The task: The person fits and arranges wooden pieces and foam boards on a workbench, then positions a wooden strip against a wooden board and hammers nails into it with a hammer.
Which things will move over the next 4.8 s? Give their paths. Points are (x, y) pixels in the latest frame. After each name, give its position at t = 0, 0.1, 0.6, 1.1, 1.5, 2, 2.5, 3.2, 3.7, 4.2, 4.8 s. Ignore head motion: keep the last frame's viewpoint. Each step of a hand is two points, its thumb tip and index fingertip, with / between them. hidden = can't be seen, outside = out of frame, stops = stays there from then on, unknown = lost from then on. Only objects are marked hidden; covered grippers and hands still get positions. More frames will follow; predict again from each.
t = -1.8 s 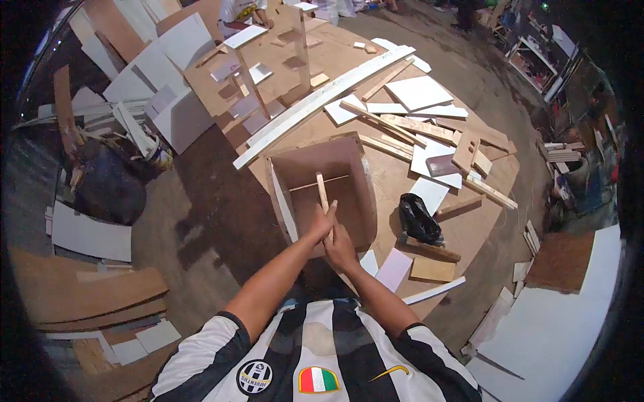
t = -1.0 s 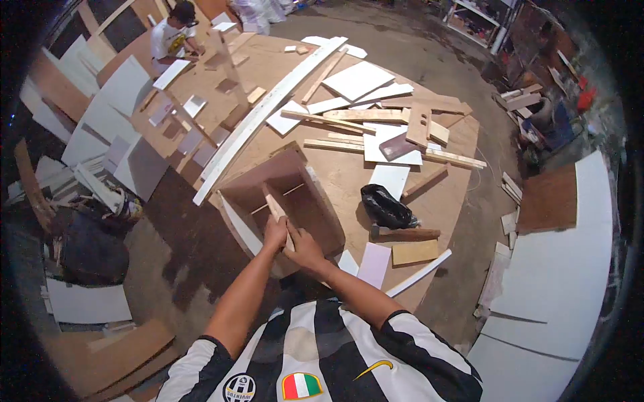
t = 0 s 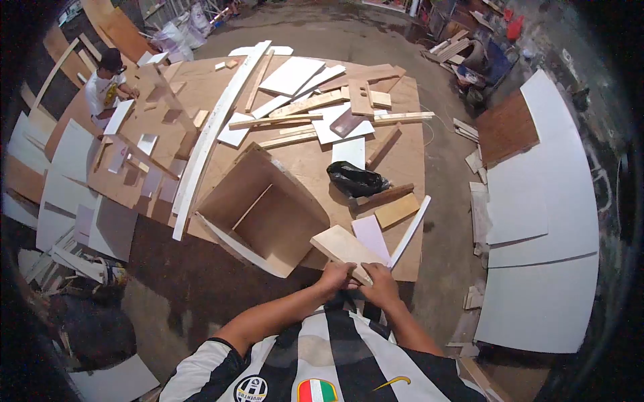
square bare plywood board: (347, 251) (354, 246) (356, 178) (339, 171) stops
large white rectangular board: (292, 75) (292, 75) (292, 75) (292, 75) (292, 75) (292, 75) (292, 75) (298, 73) (302, 74) (327, 104) (390, 144)
left hand: (354, 264)/(356, 266) (362, 259)/(362, 262) (362, 195)/(363, 205) (340, 184)/(341, 191) (328, 140)/(327, 146) (296, 87)/(300, 100) (285, 95)/(287, 101) (289, 97)/(287, 105) (290, 96)/(287, 104) (306, 108)/(306, 115) (353, 146)/(349, 146)
right hand: (361, 286)/(364, 264) (367, 280)/(372, 258) (370, 216)/(372, 193) (355, 196)/(347, 178) (331, 158)/(331, 144) (300, 107)/(306, 97) (285, 97)/(293, 82) (304, 80)/(311, 83) (312, 85)/(313, 90) (350, 117)/(347, 116) (425, 156)/(416, 151)

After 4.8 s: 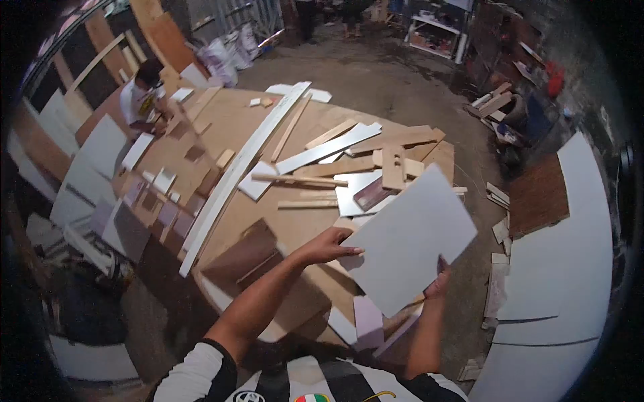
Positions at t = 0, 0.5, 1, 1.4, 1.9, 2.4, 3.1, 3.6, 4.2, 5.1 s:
large white rectangular board: (408, 241) (326, 297) (272, 285) (257, 299) (259, 276) (262, 278) (263, 286) (254, 273) (268, 294) (271, 305)
left hand: (361, 252)/(360, 246) (276, 291)/(271, 274) (236, 273)/(246, 263) (232, 277)/(248, 275) (231, 257)/(242, 262) (234, 257)/(222, 245) (269, 292)/(277, 297) (256, 275)/(261, 284) (258, 275)/(245, 269) (284, 315)/(264, 285)
right hand: (442, 257)/(435, 248) (333, 334)/(341, 322) (297, 322)/(296, 310) (278, 328)/(279, 313) (281, 305)/(278, 292) (283, 309)/(286, 303) (276, 306)/(280, 299) (265, 293)/(270, 284) (292, 329)/(290, 311) (294, 337)/(296, 316)

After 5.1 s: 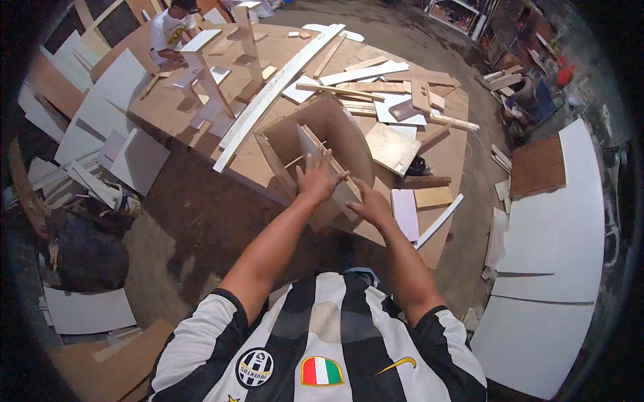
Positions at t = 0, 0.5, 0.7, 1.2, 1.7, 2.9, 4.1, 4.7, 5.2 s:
large white rectangular board: (330, 173) (334, 177) (339, 172) (319, 138) (321, 142) (315, 144) (345, 175) (327, 162) (321, 160)
small lilac board: (406, 214) (406, 214) (406, 214) (406, 214) (406, 214) (406, 214) (405, 214) (400, 208) (370, 185)
left hand: (347, 176)/(328, 149) (345, 171)/(325, 147) (341, 156)/(323, 139) (323, 141)/(310, 128) (322, 125)/(300, 117) (299, 109)/(291, 111) (319, 131)/(326, 134) (292, 117)/(301, 123) (286, 117)/(298, 124)
right hand: (352, 204)/(356, 181) (357, 205)/(366, 206) (368, 186)/(373, 186) (329, 142)/(332, 132) (338, 166)/(339, 144) (331, 162)/(333, 144) (401, 225)/(419, 213) (405, 215)/(410, 206) (377, 193)/(382, 185)

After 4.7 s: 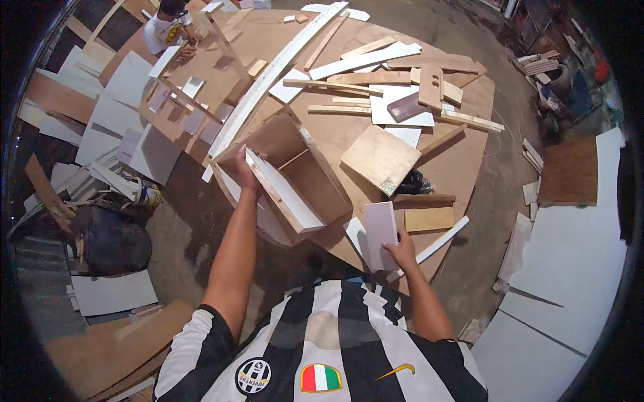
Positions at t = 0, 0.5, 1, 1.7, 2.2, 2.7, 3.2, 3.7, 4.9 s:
large white rectangular board: (284, 193) (280, 189) (308, 212) (372, 235) (404, 243) (411, 226) (416, 212) (407, 198) (409, 204)
small lilac board: (380, 236) (340, 214) (390, 221) hidden hidden hidden (404, 229) stops
medium white board: (397, 106) (397, 106) (397, 106) (397, 106) (397, 106) (397, 106) (397, 106) (397, 106) (392, 83)
left hand: (242, 146)/(255, 151) (239, 145)/(257, 148) (268, 153)/(279, 162) (323, 179)/(336, 182) (359, 234)/(358, 243) (374, 238)/(377, 247) (388, 231)/(390, 241) (389, 225)/(386, 228) (394, 232)/(398, 238)
right hand: (385, 244)/(394, 234) (347, 224)/(356, 213) (399, 223)/(404, 219) (403, 246)/(406, 241) (447, 247)/(441, 243) (441, 236)/(442, 227) (448, 224)/(447, 217) (443, 155)/(442, 152) (426, 79)/(423, 81)

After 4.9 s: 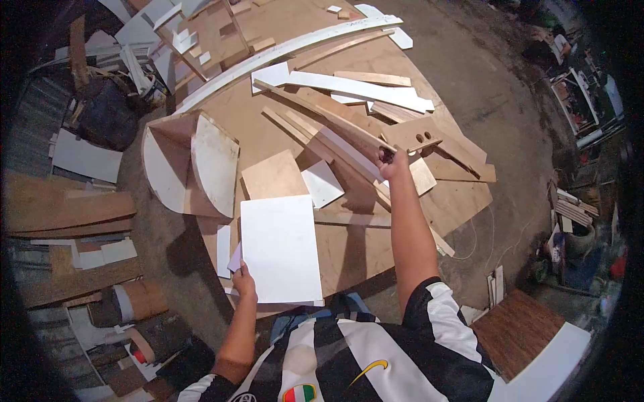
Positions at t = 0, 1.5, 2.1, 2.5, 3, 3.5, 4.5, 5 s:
large white rectangular board: (281, 249) (260, 259) (262, 259) (263, 257) (277, 261) (280, 223) (294, 246) (294, 246)
small white rectangular board: (321, 184) hidden (313, 184) (326, 189) (351, 209) (304, 254) (201, 311) (200, 283)
medium white board: (340, 129) (322, 151) (322, 151) (331, 141) (335, 149) stops
left hand: (241, 260)/(250, 267) (231, 280)/(237, 281) (236, 283)/(245, 284) (236, 282)/(248, 282) (249, 280)/(254, 293) (250, 263)/(259, 261) (187, 322)/(189, 315) (180, 292)/(179, 283)
right hand: (391, 144)/(384, 145) (331, 195)/(339, 186) (320, 197)/(344, 187) (342, 177)/(352, 174) (378, 188)/(381, 194) (337, 247)/(337, 241) (204, 290)/(211, 289) (217, 269)/(223, 263)

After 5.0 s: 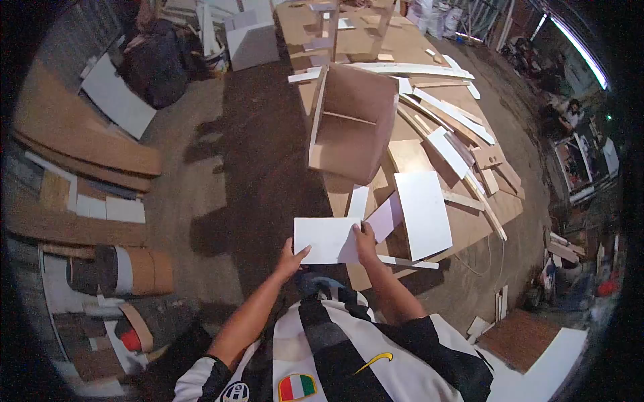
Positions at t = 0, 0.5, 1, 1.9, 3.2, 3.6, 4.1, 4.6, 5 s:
square bare plywood board: (411, 159) (411, 159) (411, 159) (411, 159) (411, 159) (411, 159) (411, 159) (399, 134) (385, 122)
large white rectangular board: (424, 214) (424, 214) (424, 214) (424, 214) (424, 214) (424, 214) (430, 217) (449, 208) (435, 216)
small white rectangular board: (328, 240) (354, 220) (366, 225) (363, 215) stops
open wooden box with curved sides: (353, 122) (353, 122) (353, 122) (351, 117) (356, 80) stops
left hand: (309, 245)/(297, 239) (327, 218)/(324, 215) (320, 164)/(319, 160) (318, 107)/(316, 98) (347, 63)/(348, 47) (374, 115)/(379, 111) (398, 148)/(395, 157) (378, 123)/(373, 131) (359, 131)/(361, 125)
right hand: (354, 225)/(357, 222) (381, 220)/(386, 220) (389, 221)/(398, 223) (381, 139)/(386, 140) (355, 91)/(375, 93) (371, 121)/(393, 123) (422, 214)/(414, 214) (449, 219)/(447, 222) (431, 227)/(429, 228)

